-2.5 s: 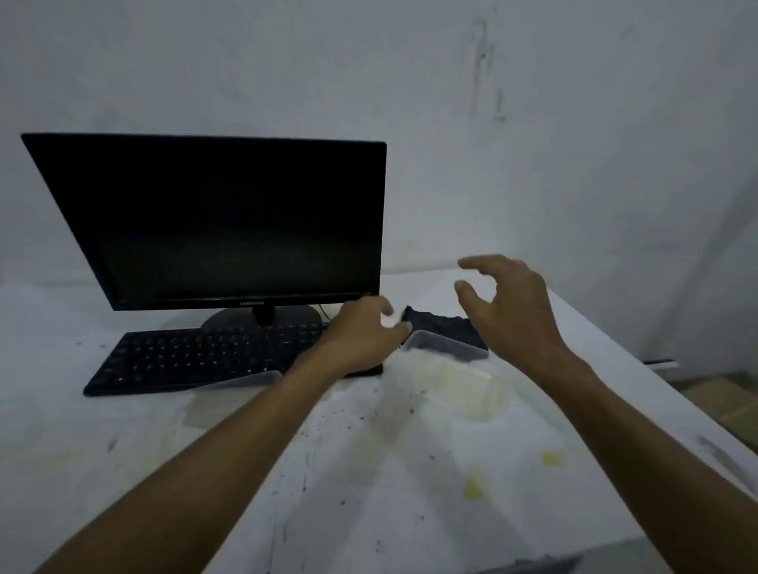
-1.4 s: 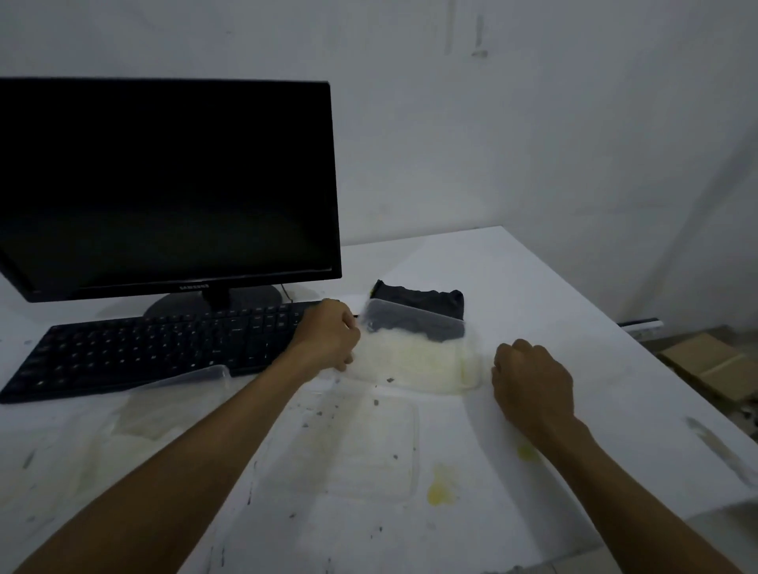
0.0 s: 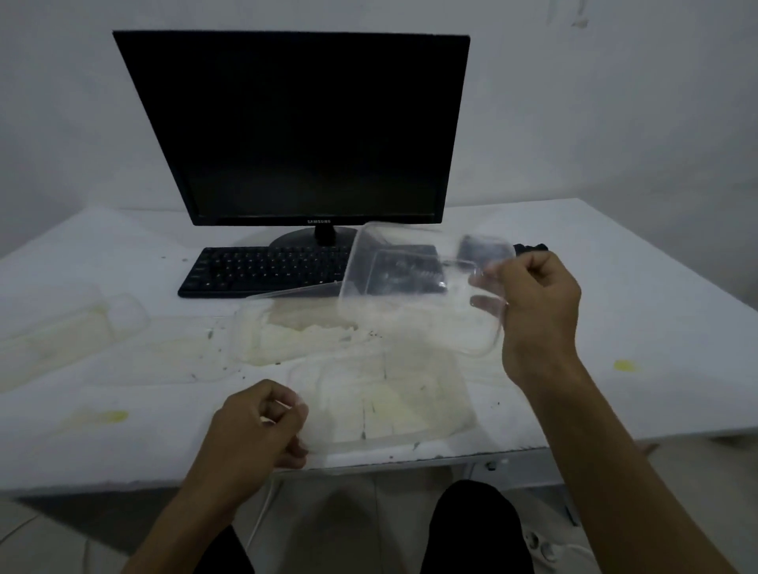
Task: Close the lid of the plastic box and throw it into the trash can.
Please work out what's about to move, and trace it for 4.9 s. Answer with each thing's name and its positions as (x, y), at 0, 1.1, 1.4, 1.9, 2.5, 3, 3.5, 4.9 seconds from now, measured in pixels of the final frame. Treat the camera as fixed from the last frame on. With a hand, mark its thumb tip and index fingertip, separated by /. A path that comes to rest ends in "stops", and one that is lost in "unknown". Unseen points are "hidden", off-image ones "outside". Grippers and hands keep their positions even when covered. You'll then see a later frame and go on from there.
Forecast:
clear plastic box: (381, 400) (378, 402) (379, 400) (375, 398) (370, 399) (362, 409) stops
clear plastic lid: (426, 286) (376, 387) (375, 387) (373, 389) (367, 389) (358, 402) stops
left hand: (302, 403)/(300, 410) (311, 381)/(305, 381) (310, 381)/(307, 379) (303, 367)/(316, 324) (306, 358)/(319, 327) (298, 365)/(311, 334) (298, 370)/(306, 336) (306, 372)/(297, 343)
right hand: (495, 264)/(505, 265) (454, 344)/(447, 337) (451, 346)/(448, 339) (439, 345)/(430, 326) (438, 342)/(426, 324) (427, 356)/(425, 335) (419, 366)/(425, 336) (416, 375)/(428, 347)

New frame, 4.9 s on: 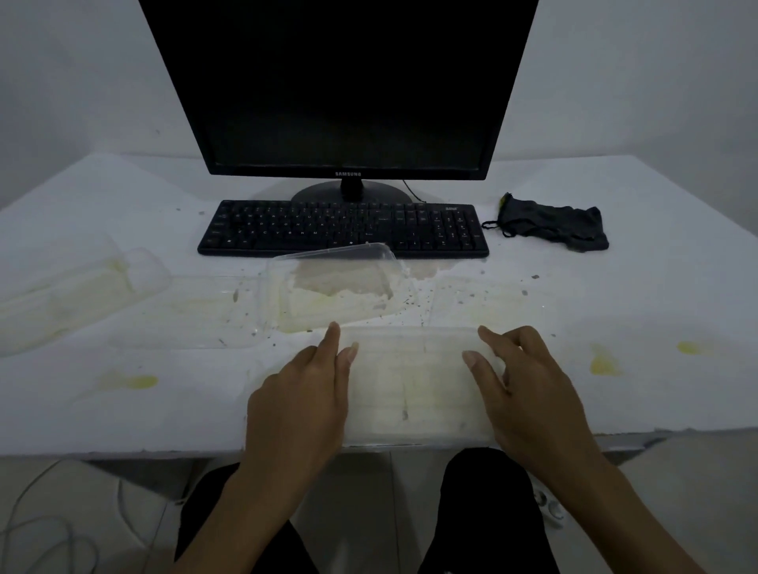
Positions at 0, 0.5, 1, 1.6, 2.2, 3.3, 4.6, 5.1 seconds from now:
clear plastic box: (412, 391) (406, 385) (408, 383) (371, 347) (60, 420) outside outside outside
clear plastic lid: (412, 383) (406, 379) (408, 377) (370, 339) (55, 417) outside outside outside
left hand: (353, 346)/(337, 311) (389, 370)/(375, 307) (388, 381)/(370, 310) (261, 340)/(262, 293) outside outside outside outside
right hand: (470, 353)/(479, 321) (429, 357)/(452, 314) (437, 349)/(452, 319) (447, 337)/(455, 304) (138, 395)/(137, 329) outside outside outside

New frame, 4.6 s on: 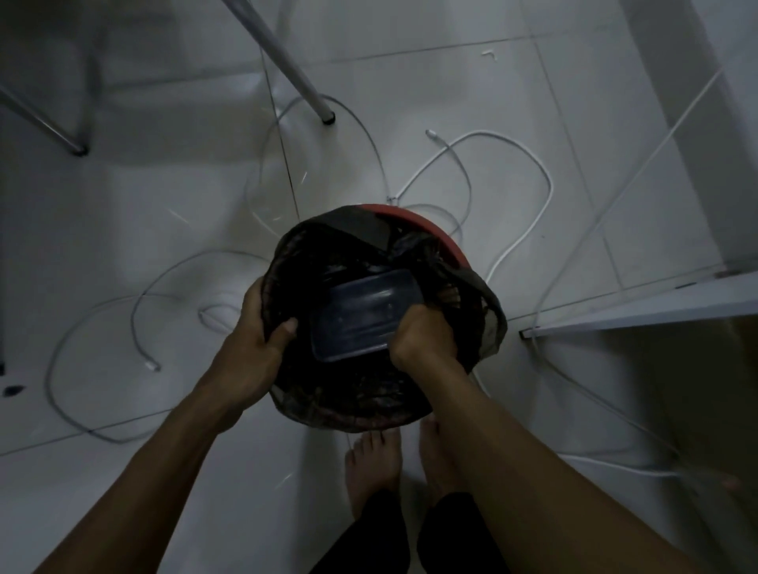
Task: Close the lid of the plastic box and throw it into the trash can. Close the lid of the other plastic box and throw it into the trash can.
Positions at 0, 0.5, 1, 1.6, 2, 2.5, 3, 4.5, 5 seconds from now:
black trash bag: (379, 320) (374, 321) (364, 321) (365, 321) (372, 330) (366, 357) (366, 357) hidden hidden
left hand: (301, 314)/(279, 265) (283, 335)/(274, 323) (317, 249)/(310, 201) (307, 209)/(303, 253) (372, 230)/(358, 230) (688, 234)/(636, 151) unknown
right hand: (402, 330)/(403, 332) (464, 321)/(501, 294) (467, 244)/(463, 257) (471, 262)/(467, 266) (495, 280)/(488, 260) outside unknown

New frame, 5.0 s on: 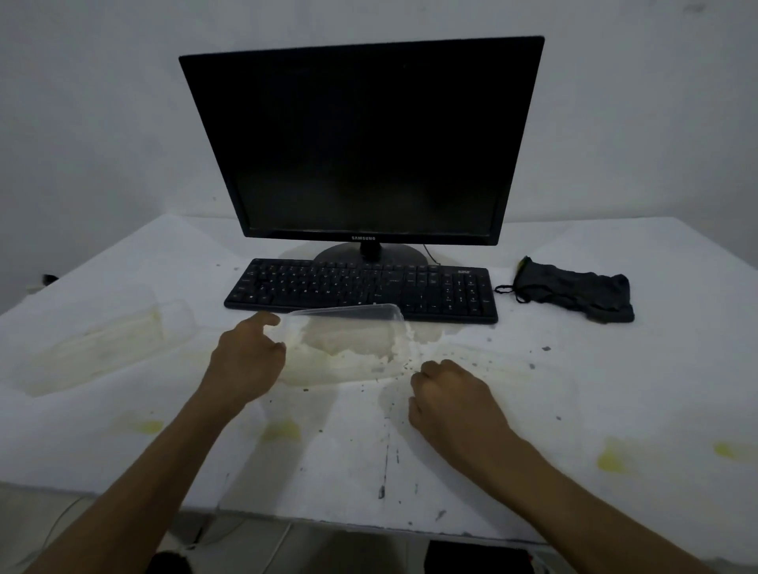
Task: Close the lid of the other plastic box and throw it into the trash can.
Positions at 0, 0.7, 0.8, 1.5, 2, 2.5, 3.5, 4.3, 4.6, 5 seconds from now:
clear plastic box: (343, 344) (350, 345) (359, 343) (384, 360) (391, 370) (395, 369) (394, 376) (390, 369) stops
clear plastic lid: (497, 385) (502, 365) (511, 363) (432, 270) (409, 333) (401, 340) (395, 364) (392, 359) stops
left hand: (277, 344)/(278, 319) (286, 351)/(288, 321) (290, 352)/(289, 321) (308, 367)/(310, 332) (317, 310)/(334, 328) (322, 327)/(332, 351) (317, 348)/(324, 343) (329, 328)/(334, 313) (328, 329)/(340, 313) (329, 329)/(341, 312)
right hand: (437, 438)/(436, 427) (455, 385)/(444, 367) (478, 371)/(461, 354) (508, 302)/(543, 278) (472, 352)/(484, 332) (471, 337)/(473, 335) (466, 365)/(468, 356) (452, 333)/(454, 318) (449, 329)/(441, 309) (447, 329)/(435, 308)

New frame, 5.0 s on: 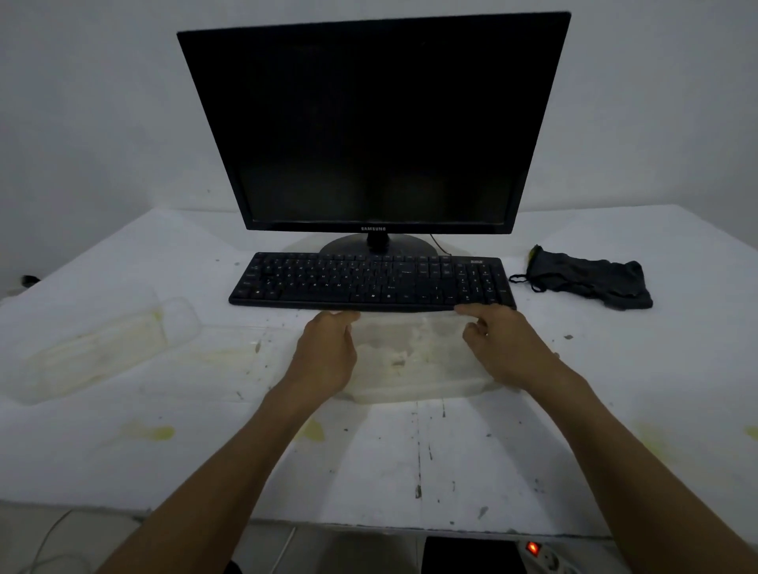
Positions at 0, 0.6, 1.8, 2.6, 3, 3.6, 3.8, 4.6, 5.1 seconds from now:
left hand: (345, 324)/(356, 306) (344, 322)/(354, 304) (346, 324)/(350, 308) (385, 320)/(373, 294) (413, 356)/(404, 308) (413, 356)/(408, 313) (411, 357)/(407, 314) (346, 340)/(345, 358) (348, 336)/(343, 358)
right hand: (468, 320)/(454, 300) (471, 322)/(456, 300) (469, 317)/(459, 303) (452, 310)/(454, 293) (436, 336)/(421, 309) (443, 329)/(442, 297) (440, 333)/(450, 295) (480, 342)/(480, 354) (483, 341)/(490, 365)

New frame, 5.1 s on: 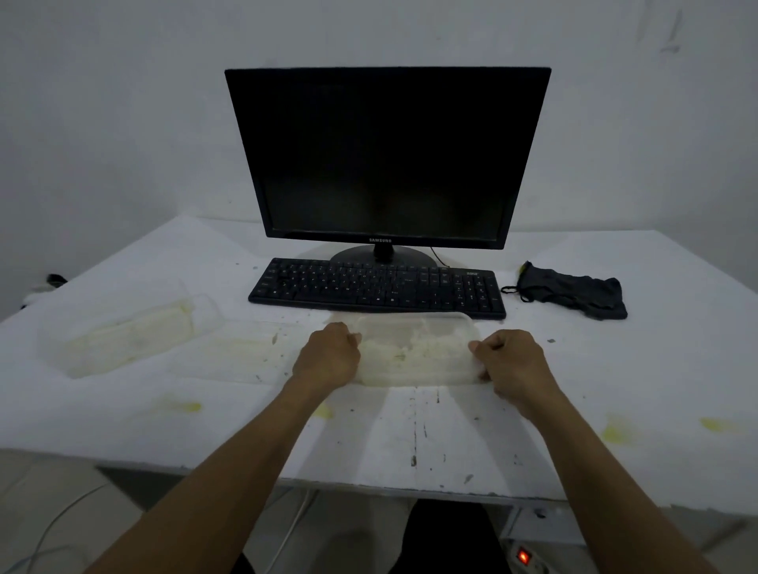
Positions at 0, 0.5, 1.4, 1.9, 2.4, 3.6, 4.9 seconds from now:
clear plastic box: (415, 352) (406, 338) (198, 324) outside outside outside outside
clear plastic lid: (415, 343) (406, 330) (195, 318) outside outside outside outside
left hand: (354, 329)/(349, 349) (338, 326)/(342, 336) (105, 356)/(107, 340) outside outside outside outside
right hand: (473, 338)/(478, 360) (467, 338)/(465, 333) (270, 318)/(272, 297) outside outside outside outside

